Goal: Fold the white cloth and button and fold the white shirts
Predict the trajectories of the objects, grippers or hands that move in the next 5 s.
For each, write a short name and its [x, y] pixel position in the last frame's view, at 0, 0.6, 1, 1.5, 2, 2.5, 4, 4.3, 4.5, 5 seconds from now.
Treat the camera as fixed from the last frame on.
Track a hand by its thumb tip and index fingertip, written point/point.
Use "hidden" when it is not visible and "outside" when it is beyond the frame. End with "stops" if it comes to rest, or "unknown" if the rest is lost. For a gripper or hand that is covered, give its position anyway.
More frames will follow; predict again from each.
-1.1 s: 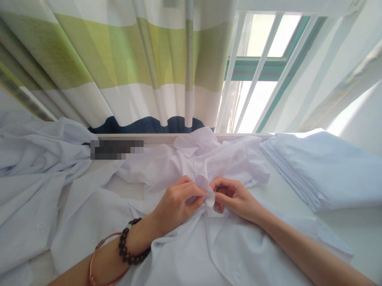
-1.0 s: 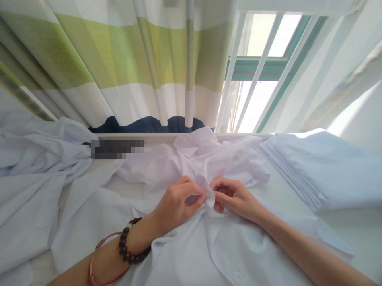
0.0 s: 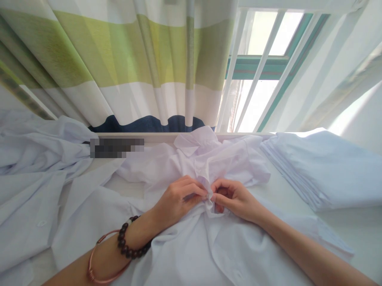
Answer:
left hand: [207, 198]/[207, 200] [204, 196]/[206, 196] [205, 196]/[209, 193] [202, 195]/[205, 196] [200, 194]/[203, 196] [201, 193]/[204, 195] [204, 198]/[205, 201] stops

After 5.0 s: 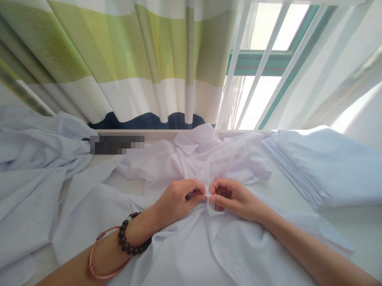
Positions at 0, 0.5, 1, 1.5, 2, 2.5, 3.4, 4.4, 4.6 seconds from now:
left hand: [203, 195]/[205, 196] [202, 194]/[205, 197] [202, 195]/[203, 197] [201, 194]/[203, 195] [201, 193]/[202, 197] [202, 195]/[205, 197] [207, 197]/[208, 189] [202, 196]/[200, 204] [201, 196]/[196, 205]

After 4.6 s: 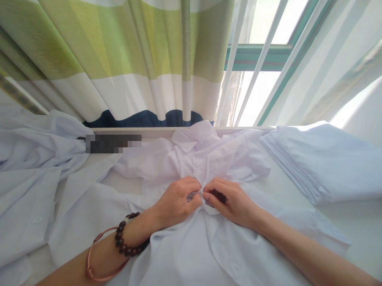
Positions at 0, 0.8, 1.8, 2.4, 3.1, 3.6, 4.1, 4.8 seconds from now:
white button-up shirt: [204, 206] [204, 206] [200, 192] [195, 171] [197, 180] [198, 185] [192, 171] [189, 163]
left hand: [199, 194]/[194, 203] [205, 195]/[197, 205] [181, 174]/[185, 158] [175, 119]/[174, 117] [190, 170]/[186, 169] [176, 213]/[173, 200] [185, 149]/[185, 148] unknown
right hand: [207, 196]/[206, 200] [209, 196]/[209, 200] [222, 174]/[217, 156] [229, 124]/[232, 104] [222, 145]/[228, 156] [213, 179]/[214, 180] [204, 149]/[204, 152] [198, 140]/[196, 134]

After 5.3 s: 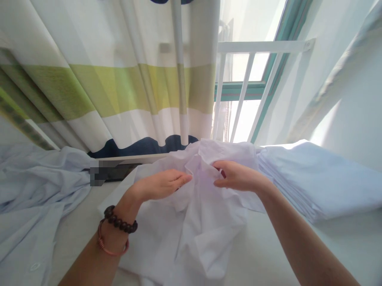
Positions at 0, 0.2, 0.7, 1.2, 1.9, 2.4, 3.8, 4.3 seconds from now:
white button-up shirt: [195, 199] [198, 205] [199, 212] [199, 212] [201, 212] [197, 216] [198, 207] [198, 207]
left hand: [194, 177]/[185, 193] [198, 189]/[190, 200] [191, 201]/[187, 208] [198, 207]/[201, 203] [203, 213]/[199, 216] [193, 180]/[194, 187] [201, 193]/[197, 196] [201, 198]/[199, 193]
right hand: [217, 184]/[212, 181] [226, 204]/[219, 200] [214, 195]/[208, 192] [210, 214]/[202, 210] [204, 210]/[207, 212] [212, 196]/[211, 195] [203, 197]/[203, 194] [203, 196]/[202, 198]

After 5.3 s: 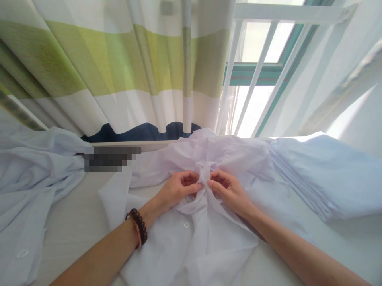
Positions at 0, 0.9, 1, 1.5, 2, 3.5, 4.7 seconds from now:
left hand: [205, 187]/[203, 184] [204, 185]/[200, 188] [205, 186]/[199, 189] [205, 185]/[198, 189] [205, 186]/[198, 189] [205, 188]/[196, 192] [205, 188]/[200, 188]
right hand: [207, 181]/[209, 184] [204, 187]/[206, 190] [204, 187]/[207, 191] [206, 185]/[210, 192] [208, 188]/[206, 186] [204, 190]/[206, 193] [204, 191]/[206, 193]

